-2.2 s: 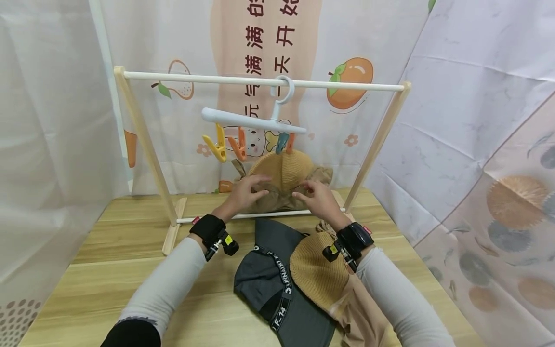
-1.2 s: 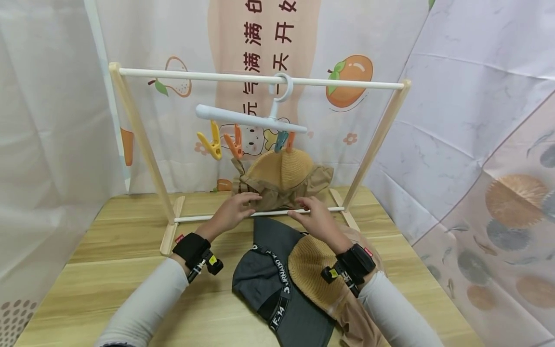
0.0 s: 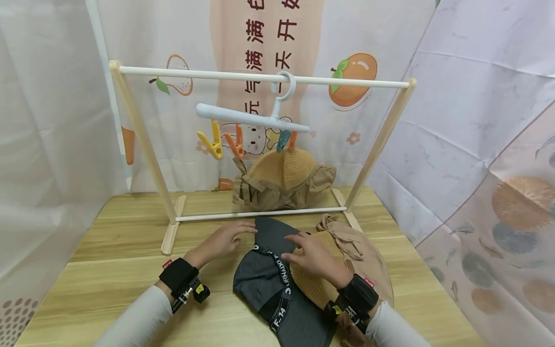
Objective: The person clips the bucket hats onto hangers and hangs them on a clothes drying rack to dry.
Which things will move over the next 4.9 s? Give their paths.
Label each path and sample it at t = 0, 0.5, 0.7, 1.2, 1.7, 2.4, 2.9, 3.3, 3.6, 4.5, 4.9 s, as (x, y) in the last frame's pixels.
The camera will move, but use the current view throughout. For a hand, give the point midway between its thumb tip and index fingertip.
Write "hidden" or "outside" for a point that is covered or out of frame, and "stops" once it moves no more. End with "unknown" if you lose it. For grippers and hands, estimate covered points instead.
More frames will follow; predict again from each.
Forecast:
left hand: (252, 237) (249, 249) (250, 256) (252, 273) (255, 282) (252, 276) (252, 275) (252, 275) (252, 275) (258, 266) (263, 261)
right hand: (287, 249) (277, 265) (274, 273) (271, 287) (270, 297) (273, 299) (273, 301) (273, 300) (273, 300) (280, 291) (283, 285)

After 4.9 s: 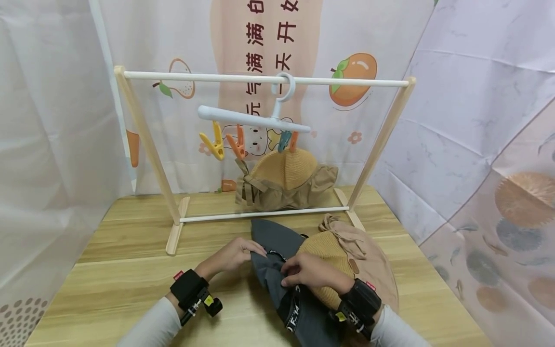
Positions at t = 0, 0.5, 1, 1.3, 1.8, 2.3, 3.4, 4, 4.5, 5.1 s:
dark gray bucket hat with lettered band: (279, 282) (280, 282) (280, 279) (279, 278) (277, 274) (276, 271) (273, 256) (265, 244) (261, 232) (260, 221)
left hand: (266, 260) (269, 256) (269, 251) (268, 248) (265, 242) (264, 235) (256, 215) (250, 202) (249, 192) (250, 185)
right hand: (285, 284) (287, 281) (286, 277) (285, 276) (282, 269) (279, 264) (275, 237) (274, 216) (279, 200) (283, 181)

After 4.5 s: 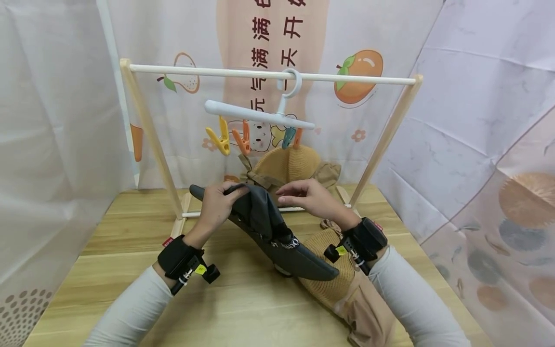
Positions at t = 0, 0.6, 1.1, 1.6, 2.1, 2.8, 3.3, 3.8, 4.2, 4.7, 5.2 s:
dark gray bucket hat with lettered band: (265, 228) (264, 218) (262, 212) (263, 208) (267, 203) (271, 198) (274, 198) (275, 195) (275, 192) (275, 192) (273, 187)
left hand: (253, 188) (254, 181) (254, 180) (261, 168) (267, 160) (267, 161) (274, 157) (277, 154) (275, 147) (276, 148) (271, 147)
right hand: (283, 197) (287, 178) (293, 161) (293, 155) (296, 143) (292, 137) (290, 133) (287, 133) (287, 136) (286, 136) (290, 137)

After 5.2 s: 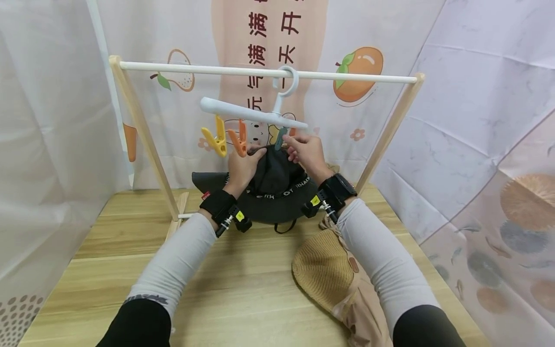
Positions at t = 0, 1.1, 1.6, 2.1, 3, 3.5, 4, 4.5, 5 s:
left hand: (268, 147) (271, 155) (278, 167) (282, 188) (299, 216) (307, 230) (308, 235) (311, 246) (313, 252)
right hand: (288, 137) (301, 160) (314, 178) (319, 202) (330, 234) (331, 250) (329, 261) (324, 275) (320, 288)

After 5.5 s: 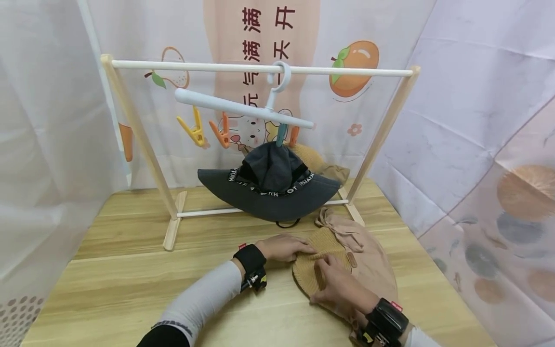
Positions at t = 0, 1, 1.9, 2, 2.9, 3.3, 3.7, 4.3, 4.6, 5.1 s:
tan bucket hat with woven crown: (345, 274) (344, 270) (346, 264) (346, 264) (340, 267) stops
left hand: (312, 256) (311, 258) (310, 262) (311, 263) (310, 268) (307, 270) (306, 268) (309, 256) (305, 255) (311, 249)
right hand: (317, 287) (321, 289) (324, 291) (328, 294) (332, 290) (333, 290) (338, 284) (346, 272) (349, 269) (354, 263)

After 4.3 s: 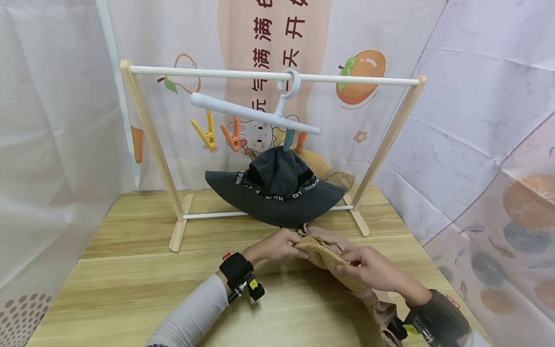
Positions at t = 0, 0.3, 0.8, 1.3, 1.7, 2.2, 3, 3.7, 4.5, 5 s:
tan bucket hat with woven crown: (343, 269) (345, 269) (345, 267) (342, 265) (335, 261) (328, 257) (316, 249) (298, 240) (279, 228) (268, 216)
left hand: (314, 260) (310, 258) (316, 252) (315, 243) (314, 230) (313, 224) (305, 212) (289, 203) (270, 191) (257, 180)
right hand: (351, 276) (355, 273) (359, 266) (356, 260) (356, 256) (351, 252) (340, 244) (320, 235) (301, 221) (286, 207)

